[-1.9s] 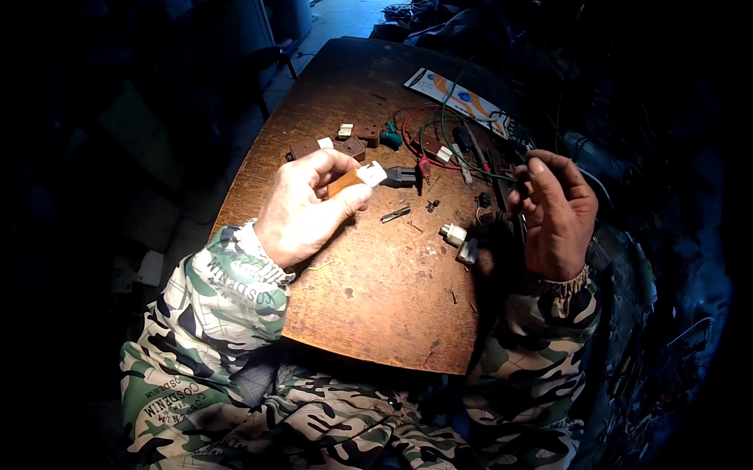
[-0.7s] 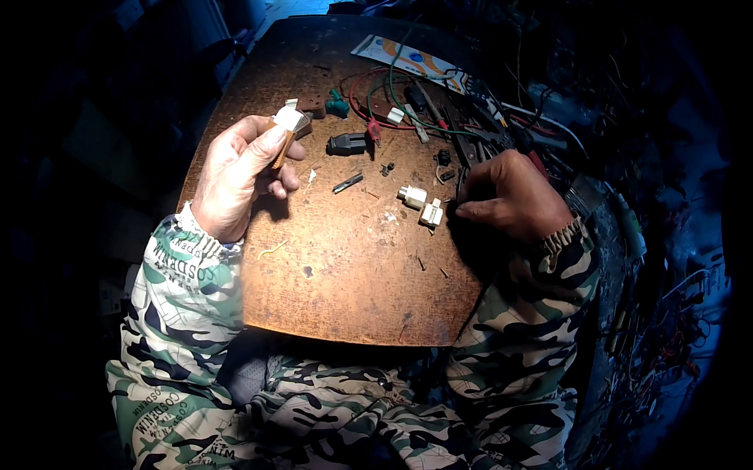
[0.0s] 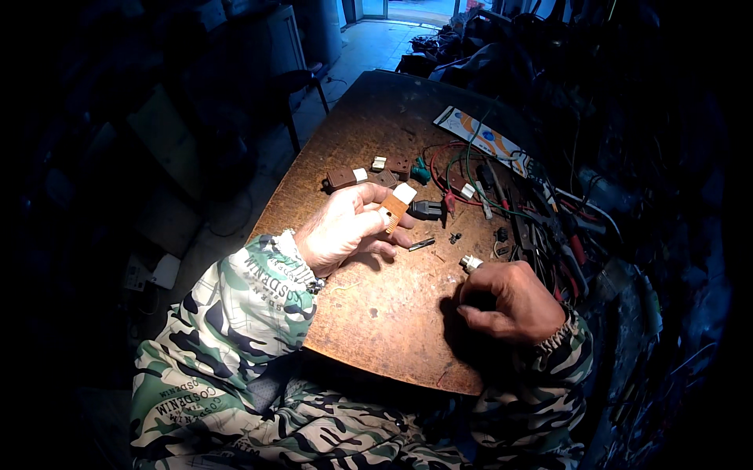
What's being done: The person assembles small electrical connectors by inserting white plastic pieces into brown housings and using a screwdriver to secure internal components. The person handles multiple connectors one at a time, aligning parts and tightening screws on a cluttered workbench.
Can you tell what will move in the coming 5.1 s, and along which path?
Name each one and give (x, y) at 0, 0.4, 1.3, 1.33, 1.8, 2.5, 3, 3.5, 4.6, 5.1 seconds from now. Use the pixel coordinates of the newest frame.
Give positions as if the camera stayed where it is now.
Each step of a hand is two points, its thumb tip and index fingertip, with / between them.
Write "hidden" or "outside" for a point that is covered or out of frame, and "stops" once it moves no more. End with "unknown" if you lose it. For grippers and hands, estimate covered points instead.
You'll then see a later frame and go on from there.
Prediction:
orange-brown connector with white tip: (397, 206) (387, 195) (349, 149) (350, 148) (352, 150) (352, 160) (352, 159) (373, 165) (415, 204) (414, 213)
left hand: (391, 218)/(398, 206) (385, 202)/(388, 198) (341, 154)/(351, 150) (341, 154)/(351, 149) (344, 156)/(351, 152) (346, 166)/(352, 162) (345, 161)/(354, 158) (365, 168)/(368, 166) (401, 211)/(407, 187) (411, 231)/(415, 204)
right hand: (467, 312)/(466, 297) (513, 249)/(518, 243) (525, 257)/(527, 245) (525, 257)/(526, 246) (525, 262)/(527, 250) (550, 238)/(555, 230) (525, 243)/(528, 233) (475, 215)/(472, 208) (440, 212)/(440, 202) (424, 226)/(428, 215)

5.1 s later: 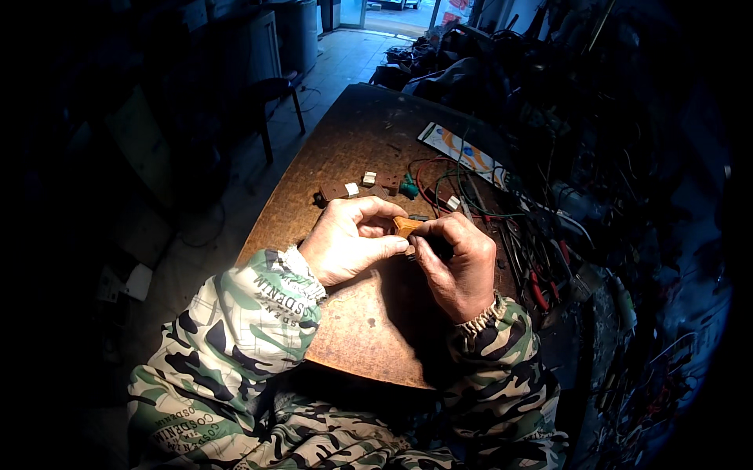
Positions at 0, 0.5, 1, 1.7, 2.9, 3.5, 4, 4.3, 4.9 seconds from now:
orange-brown connector with white tip: (407, 227) (409, 228) (407, 231) (412, 225) (403, 230) (397, 239) (391, 220) (387, 212) (384, 205)
left hand: (404, 244)/(407, 218) (395, 223)/(399, 210) (392, 217)/(395, 206) (402, 240)/(402, 212) (399, 253)/(392, 229) (388, 258)/(387, 237) (392, 239)/(388, 226) (388, 226)/(386, 220) (385, 219)/(382, 215)
right hand: (417, 239)/(422, 229) (437, 231)/(448, 209) (399, 254)/(410, 217) (417, 242)/(428, 213) (406, 255)/(405, 247) (400, 248)/(415, 249) (462, 222)/(464, 223) (573, 240)/(571, 240) (566, 253)/(571, 256)

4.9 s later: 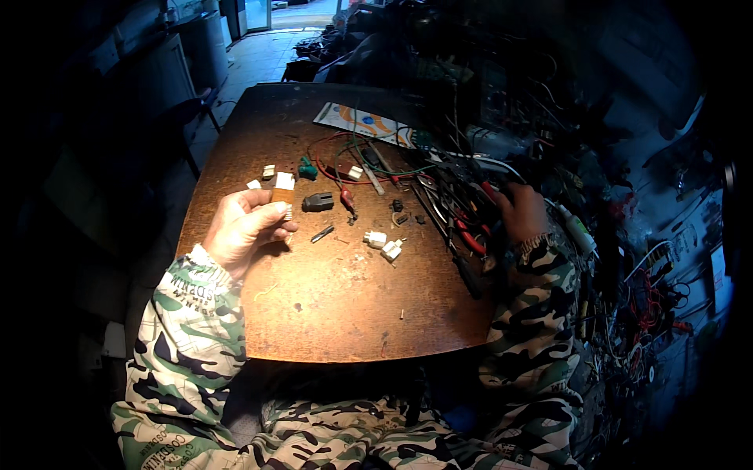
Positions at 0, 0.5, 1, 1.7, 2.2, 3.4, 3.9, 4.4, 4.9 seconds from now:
orange-brown connector with white tip: (282, 193) (288, 192) (297, 204) (298, 205) (288, 206) stops
red-handled screwdriver: (489, 190) (504, 167) (369, 231) (353, 242) (330, 248) (330, 246) (333, 247) (326, 243) (331, 247)
left hand: (284, 206)/(286, 203) (290, 205)/(291, 204) (298, 225)/(296, 215) (299, 224)/(294, 214) (289, 225)/(278, 212) (289, 228)/(281, 215) (287, 226)/(278, 213) (288, 224)/(279, 212) (284, 228)/(274, 216)
right hand: (494, 194)/(502, 195) (504, 163)/(517, 163) (364, 249)/(391, 216) (347, 257)/(366, 228) (339, 272)/(341, 239) (345, 279)/(343, 248) (335, 272)/(342, 254) (333, 270)/(339, 242) (337, 264)/(348, 245)

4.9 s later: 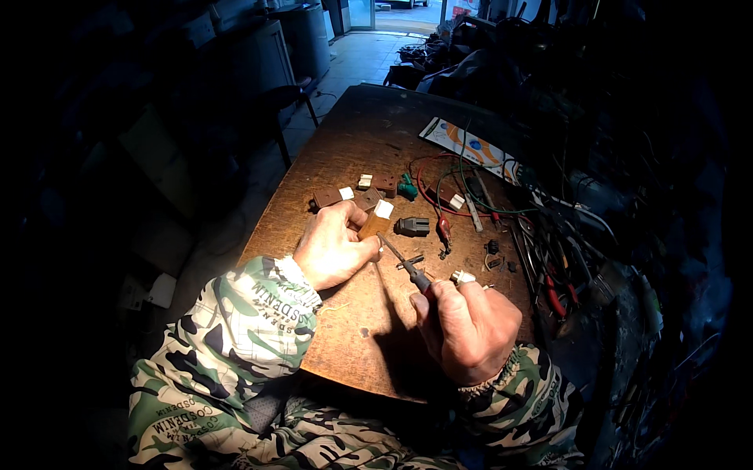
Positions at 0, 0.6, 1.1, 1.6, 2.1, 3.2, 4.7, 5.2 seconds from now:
red-handled screwdriver: (420, 280) (419, 281) (420, 278) (431, 273) (426, 274) (435, 279) (432, 275) (530, 215)
left hand: (373, 242)/(365, 227) (373, 243)/(363, 228) (375, 241)/(365, 228) (375, 242)/(367, 227) (372, 242)/(364, 228) (379, 242)/(369, 228) (382, 239)/(375, 221) (379, 230)/(382, 208)
right hand: (421, 298)/(438, 282) (430, 304)/(436, 282) (420, 293)/(435, 281) (444, 291)/(454, 276) (432, 294)/(446, 276) (441, 294)/(453, 283) (442, 289)/(451, 281) (539, 229)/(544, 213)

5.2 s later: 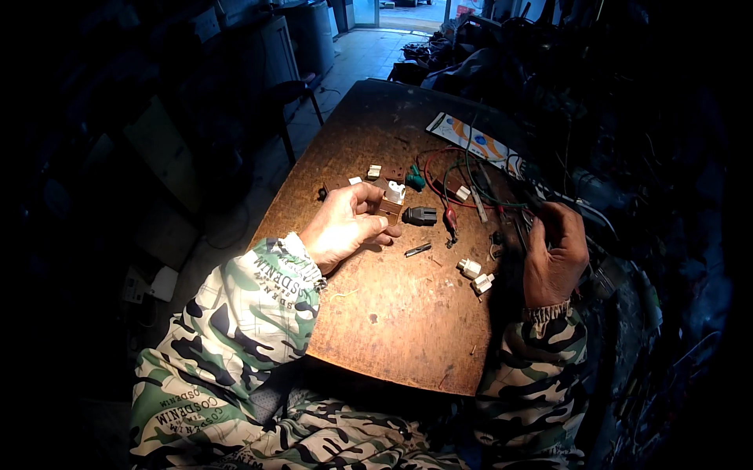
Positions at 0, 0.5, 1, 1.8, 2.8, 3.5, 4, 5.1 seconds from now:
orange-brown connector with white tip: (392, 201) (386, 193) (373, 183) (367, 182) (369, 185) (377, 198) (380, 192) (388, 204)
red-handled screwdriver: (533, 207) (532, 213) (534, 213) (530, 216) (525, 213) (525, 216) (542, 218) (519, 226)
left hand: (387, 220)/(389, 199) (388, 209)/(388, 203) (374, 182)/(374, 190) (354, 168)/(366, 184) (354, 173)/(369, 184) (362, 185)/(378, 192) (386, 204)/(381, 196) (385, 214)/(382, 204)
right hand: (542, 221)/(547, 205) (532, 224)/(537, 208) (536, 222)/(540, 208) (532, 222)/(537, 209) (529, 223)/(533, 212) (530, 224)/(536, 210) (536, 216)/(549, 202) (473, 271)/(485, 253)

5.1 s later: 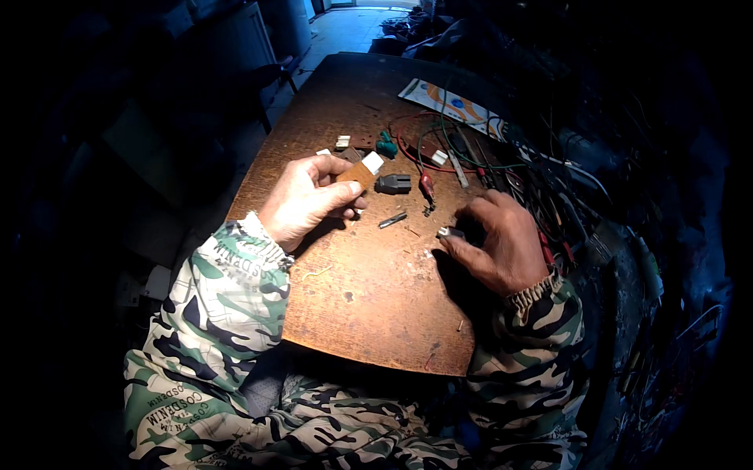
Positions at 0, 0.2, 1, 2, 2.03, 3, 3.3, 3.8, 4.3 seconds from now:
orange-brown connector with white tip: (359, 174) (367, 176) (374, 187) (378, 204) (378, 204) (384, 208) (387, 209) (341, 164) (322, 137)
red-handled screwdriver: (491, 186) (491, 186) (491, 186) (491, 186) (491, 186) (491, 186) (491, 186) (491, 186) (517, 190)
white plastic connector insert: (448, 234) (450, 236) (453, 202) (444, 208) (444, 208) (436, 216) (433, 225) stops
left hand: (355, 184)/(354, 174) (365, 192)/(365, 178) (370, 202)/(366, 185) (369, 216)/(376, 192) (369, 217)/(376, 193) (374, 225)/(383, 191) (379, 222)/(384, 190) (323, 141)/(336, 156) (312, 140)/(326, 135)
right hand: (455, 239)/(467, 219) (454, 248)/(468, 232) (468, 195)/(444, 183) (449, 213)/(440, 192) (448, 214)/(440, 192) (437, 231)/(441, 207) (440, 238)/(444, 217) (509, 200)/(523, 192) (518, 197)/(534, 188)

